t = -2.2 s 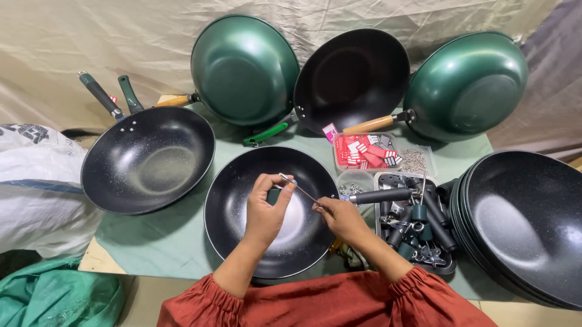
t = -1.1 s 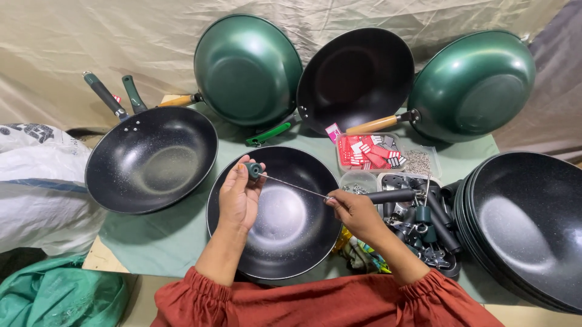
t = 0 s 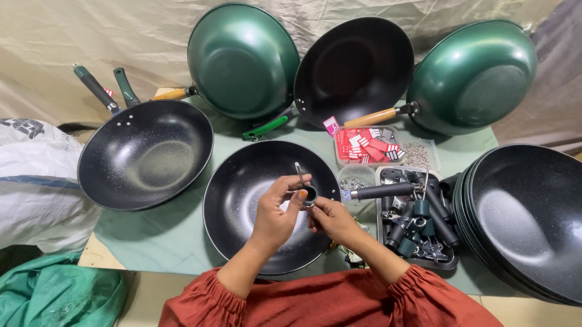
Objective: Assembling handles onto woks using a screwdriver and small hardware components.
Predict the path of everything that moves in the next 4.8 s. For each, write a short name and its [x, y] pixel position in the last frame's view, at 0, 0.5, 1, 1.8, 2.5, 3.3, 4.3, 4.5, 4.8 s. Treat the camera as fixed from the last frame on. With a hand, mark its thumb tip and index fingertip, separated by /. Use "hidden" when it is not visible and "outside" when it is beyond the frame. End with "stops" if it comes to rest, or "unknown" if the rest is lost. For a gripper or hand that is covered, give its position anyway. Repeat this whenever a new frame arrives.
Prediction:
metal rod with ring end: [301, 180] [282, 180] [318, 183] [308, 184] [297, 179] [338, 189] [296, 181] [298, 180] [296, 173]
dark green handle end cap: [308, 193] [307, 189] [298, 183] [284, 178] [312, 198] [315, 194] [309, 202] [309, 201] [317, 186]
left hand: [308, 190]/[310, 179] [276, 175]/[270, 163] [277, 182]/[278, 177] [263, 172]/[264, 170] [285, 180]/[279, 152] [303, 194]/[312, 197] [277, 177]/[282, 156] [283, 181]/[287, 157] [269, 172]/[262, 152]
right hand: [310, 207]/[303, 212] [322, 194]/[316, 195] [338, 184]/[339, 180] [340, 194]/[337, 195] [317, 209]/[312, 209] [362, 181]/[361, 185] [314, 213]/[309, 212] [315, 211]/[310, 211] [331, 193]/[328, 192]

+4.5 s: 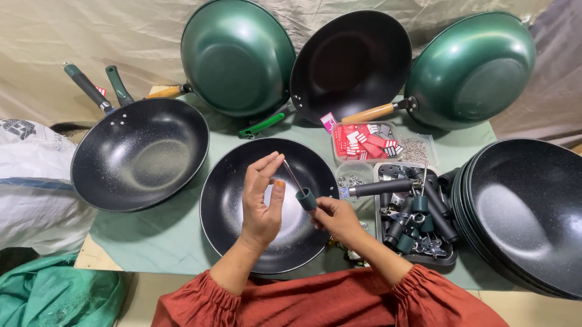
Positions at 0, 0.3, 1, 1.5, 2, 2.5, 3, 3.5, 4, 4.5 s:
metal rod with ring end: [295, 179] [293, 171] [329, 181] [300, 179] [293, 185] [298, 170] [332, 183] [349, 195] [373, 189] [399, 185]
dark green handle end cap: [306, 199] [315, 184] [301, 185] [266, 162] [303, 206] [324, 179] [305, 185] [325, 183] [384, 204] [423, 188]
left hand: [280, 180]/[283, 156] [265, 171]/[258, 150] [292, 186]/[299, 188] [253, 167]/[261, 160] [278, 176]/[283, 163] [264, 172]/[263, 159] [297, 190]/[298, 189] [313, 184]/[314, 181] [361, 172]/[364, 172] [379, 183]/[381, 182]
right hand: [313, 209]/[308, 210] [329, 191]/[326, 190] [360, 174]/[359, 174] [328, 194]/[327, 196] [311, 214]/[306, 215] [338, 184]/[335, 184] [361, 177]/[361, 173] [378, 208]/[371, 205] [389, 218]/[385, 200] [441, 182]/[445, 180]

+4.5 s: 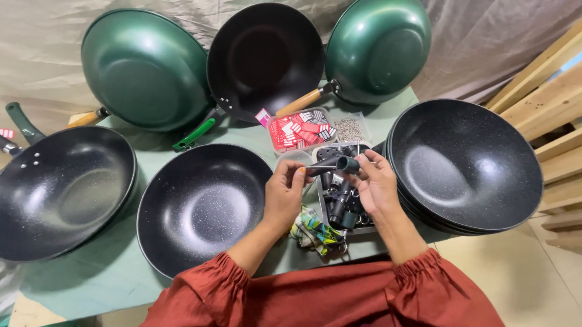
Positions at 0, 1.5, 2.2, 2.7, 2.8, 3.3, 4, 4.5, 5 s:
metal rod with ring end: [324, 167] [379, 151] [352, 163] [354, 164] [353, 164] [346, 162] [348, 159] [349, 165] [346, 169]
dark green handle end cap: [348, 164] [404, 148] [368, 159] [338, 166] [338, 166] [337, 167] [334, 165] [335, 169] [336, 170]
black speckled wok with black handle: [207, 213] [205, 213] [196, 215] stops
left hand: [301, 169]/[304, 168] [294, 193]/[292, 172] [286, 193]/[282, 181] stops
right hand: [361, 156]/[366, 153] [416, 141]/[423, 138] [376, 152]/[379, 148] [343, 159]/[347, 154] [344, 159]/[349, 153] [335, 162]/[339, 153] [333, 165]/[338, 152] [333, 175]/[336, 161] [333, 178]/[333, 164]

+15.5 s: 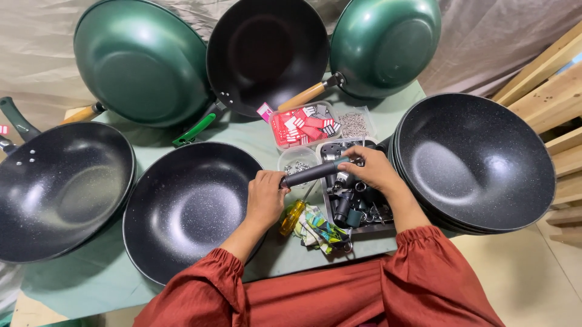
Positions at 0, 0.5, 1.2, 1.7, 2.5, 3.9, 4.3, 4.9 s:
right hand: [339, 167]/[343, 156] [346, 168]/[346, 158] [357, 154]/[353, 153] stops

